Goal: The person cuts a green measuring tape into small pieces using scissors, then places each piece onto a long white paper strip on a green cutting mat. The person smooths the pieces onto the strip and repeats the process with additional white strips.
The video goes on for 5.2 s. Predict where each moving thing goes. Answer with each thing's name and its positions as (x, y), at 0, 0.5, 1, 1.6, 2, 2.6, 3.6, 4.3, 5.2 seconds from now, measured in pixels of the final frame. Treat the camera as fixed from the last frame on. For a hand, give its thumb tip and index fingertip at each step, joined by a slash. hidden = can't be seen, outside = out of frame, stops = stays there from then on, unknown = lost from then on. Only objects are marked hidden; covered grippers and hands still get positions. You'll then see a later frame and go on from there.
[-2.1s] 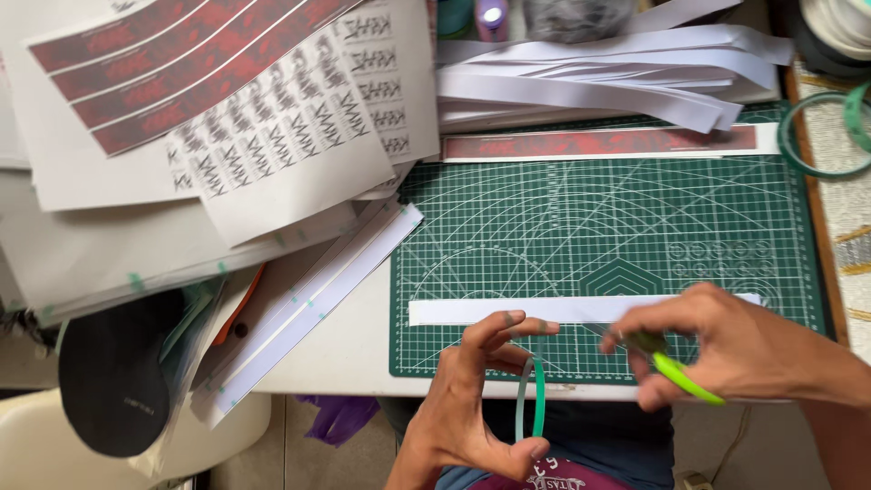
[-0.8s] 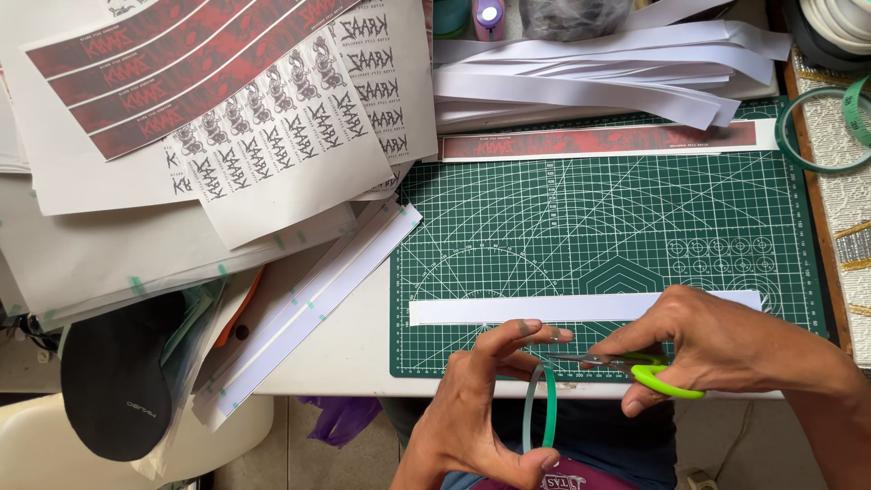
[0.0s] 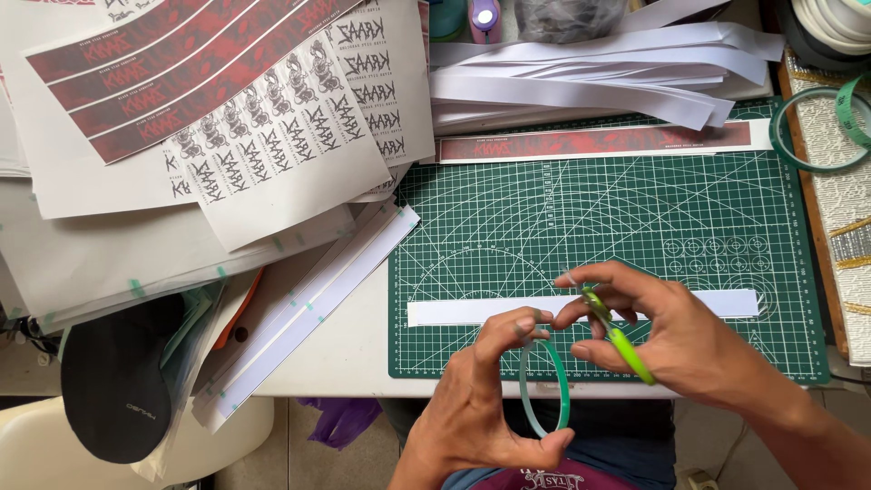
green-handled scissors: (606, 324) (590, 315) (590, 309) (585, 313) (632, 361) (616, 374) (611, 325) (582, 325) (588, 322)
thin green tape roll: (544, 388) (544, 383) (545, 395) (543, 409) (514, 398) (523, 405) (525, 372) (529, 375) (537, 381)
left hand: (570, 434)/(524, 322) (569, 429)/(520, 319) (567, 440)/(521, 319) (560, 456)/(516, 322) (527, 452)/(479, 315) (534, 458)/(495, 317) (555, 421)/(496, 317) (561, 418)/(509, 315) (551, 423)/(545, 331)
right hand: (579, 360)/(558, 288) (559, 348)/(548, 265) (561, 341)/(550, 257) (554, 349)/(535, 270) (621, 421)/(584, 370) (627, 437)/(572, 385) (581, 367)/(556, 296) (546, 354)/(531, 272) (551, 353)/(545, 257)

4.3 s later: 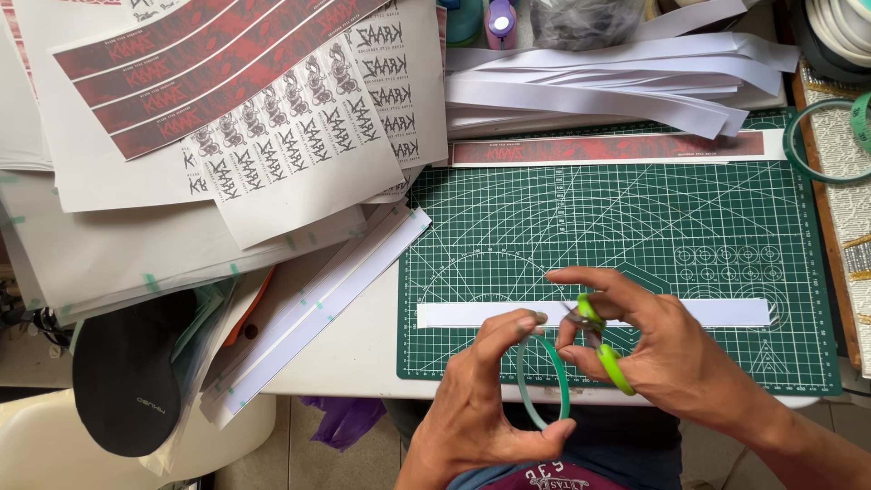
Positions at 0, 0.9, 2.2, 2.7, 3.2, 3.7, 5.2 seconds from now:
green-handled scissors: (595, 333) (599, 330) (626, 386) (624, 385) (624, 375) (664, 314) (654, 199)
thin green tape roll: (542, 382) (547, 387) (541, 397) (541, 399) (540, 397) (520, 384) (525, 352)
left hand: (572, 427)/(523, 322) (563, 431)/(558, 338) (544, 429)/(547, 339) (542, 432)/(549, 345) (542, 433)/(548, 341) (520, 417)/(512, 314) (546, 388)/(549, 300)
right hand: (558, 362)/(544, 280) (564, 361)/(559, 265) (629, 453)/(583, 385) (625, 444)/(583, 392) (616, 431)/(583, 373) (651, 328)/(642, 288) (597, 312)/(588, 237)

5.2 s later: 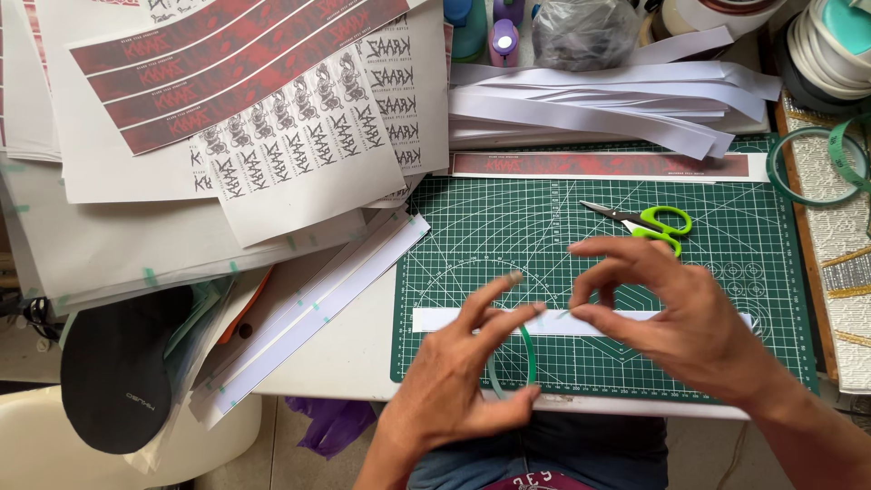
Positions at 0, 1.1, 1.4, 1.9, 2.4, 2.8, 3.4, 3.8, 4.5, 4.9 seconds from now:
thin green tape roll: (512, 361) (489, 266) (484, 246) stops
small green tape piece: (562, 314) hidden hidden hidden hidden (575, 296) (569, 295) stops
left hand: (530, 394)/(536, 308) (525, 269)/(523, 196) (551, 290)/(540, 233) (604, 383)/(608, 336) (605, 378)/(602, 329) (607, 379)/(603, 328) (603, 374)/(598, 321) (606, 377)/(595, 318) (608, 382)/(583, 308) (611, 384)/(579, 321)
right hand: (580, 321)/(573, 250) (618, 280)/(611, 228) (638, 285)/(625, 237) (602, 271)/(586, 228) (595, 278)/(573, 235) (566, 289)/(552, 246) (560, 285)/(545, 243) (562, 285)/(545, 244) (569, 289)/(553, 245) (571, 294)/(560, 256)

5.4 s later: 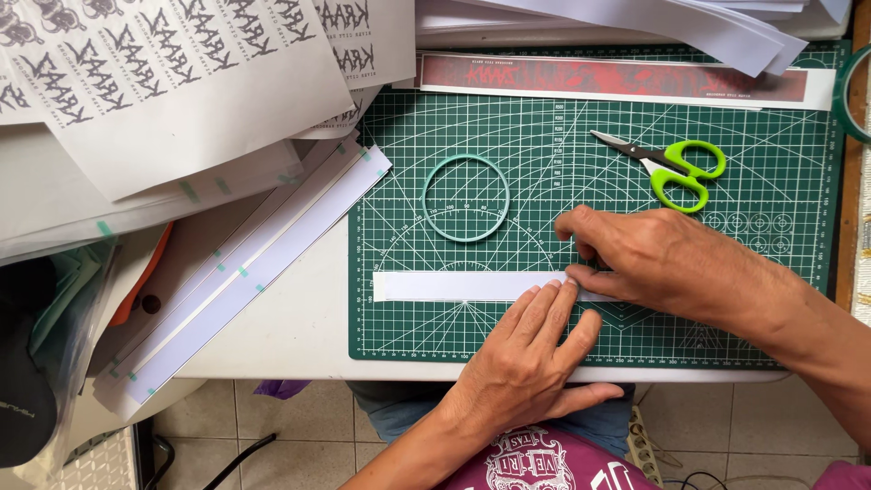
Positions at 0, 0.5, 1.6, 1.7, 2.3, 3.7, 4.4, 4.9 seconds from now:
small green tape piece: (570, 276) (571, 276) (586, 279) (605, 269) stops
left hand: (623, 391)/(585, 312) (625, 393)/(583, 313) (632, 377)/(606, 300) (632, 372)/(603, 296) (656, 428)/(639, 337) (817, 426)/(805, 324) (822, 427)/(803, 321) (831, 423)/(808, 315)
right hand: (571, 279)/(563, 230) (573, 279)/(567, 230) (639, 329)/(632, 292) (647, 324)/(645, 291) (666, 324)/(668, 303) (823, 273)/(810, 236) (807, 279)/(802, 251) (821, 281)/(806, 250)

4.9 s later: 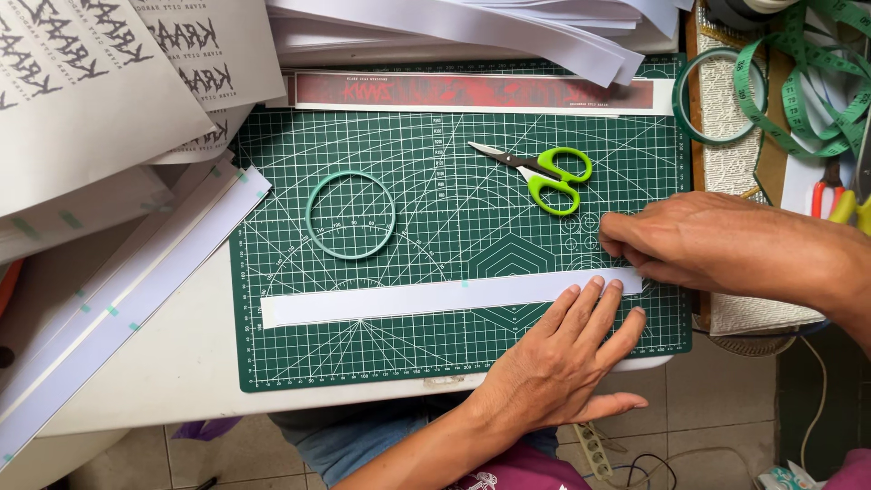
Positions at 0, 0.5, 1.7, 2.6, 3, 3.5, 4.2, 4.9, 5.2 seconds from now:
left hand: (650, 408)/(628, 310) (650, 408)/(628, 311) (645, 403)/(625, 303) (641, 395)/(619, 297) (641, 394)/(606, 311) (644, 394)/(606, 311) (642, 392)/(604, 310) (640, 389)/(604, 302) (646, 397)/(609, 305)
right hand: (636, 278)/(625, 251) (624, 270)/(610, 249) (640, 276)/(646, 241) (639, 293)/(632, 266) (633, 285)/(630, 261) (638, 275)/(634, 258) (641, 275)/(634, 258) (641, 297)/(629, 261) (645, 303)/(633, 265)

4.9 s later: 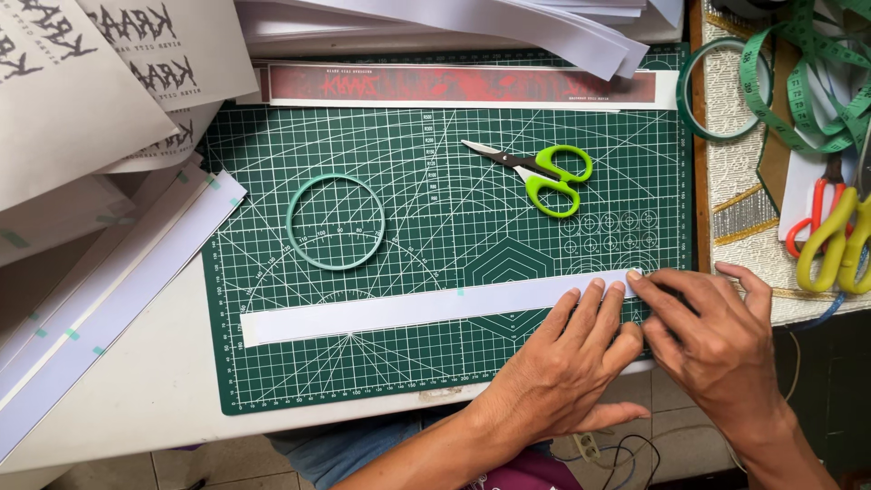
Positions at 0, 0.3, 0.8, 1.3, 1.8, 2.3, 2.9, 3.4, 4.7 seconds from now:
small green tape piece: (631, 275) (633, 278) (608, 295) (577, 316) (538, 342) (538, 342) hidden hidden hidden
small green tape piece: hidden hidden hidden hidden (247, 429) (322, 389) (175, 337) (180, 334) (156, 346)
left hand: (650, 414)/(613, 324) (657, 423)/(619, 328) (611, 466)/(587, 384) outside/(339, 410) outside/(220, 467) outside/(261, 443) (265, 481)/(220, 386) (265, 475)/(220, 376) (266, 466)/(219, 371)
right hand: (648, 314)/(636, 278) (651, 320)/(640, 282) (644, 322)/(631, 295) (534, 368)/(530, 335) (331, 427)/(335, 394) (326, 399)/(345, 368) (173, 343)/(181, 313) (171, 331)/(174, 303) (147, 350)/(136, 320)

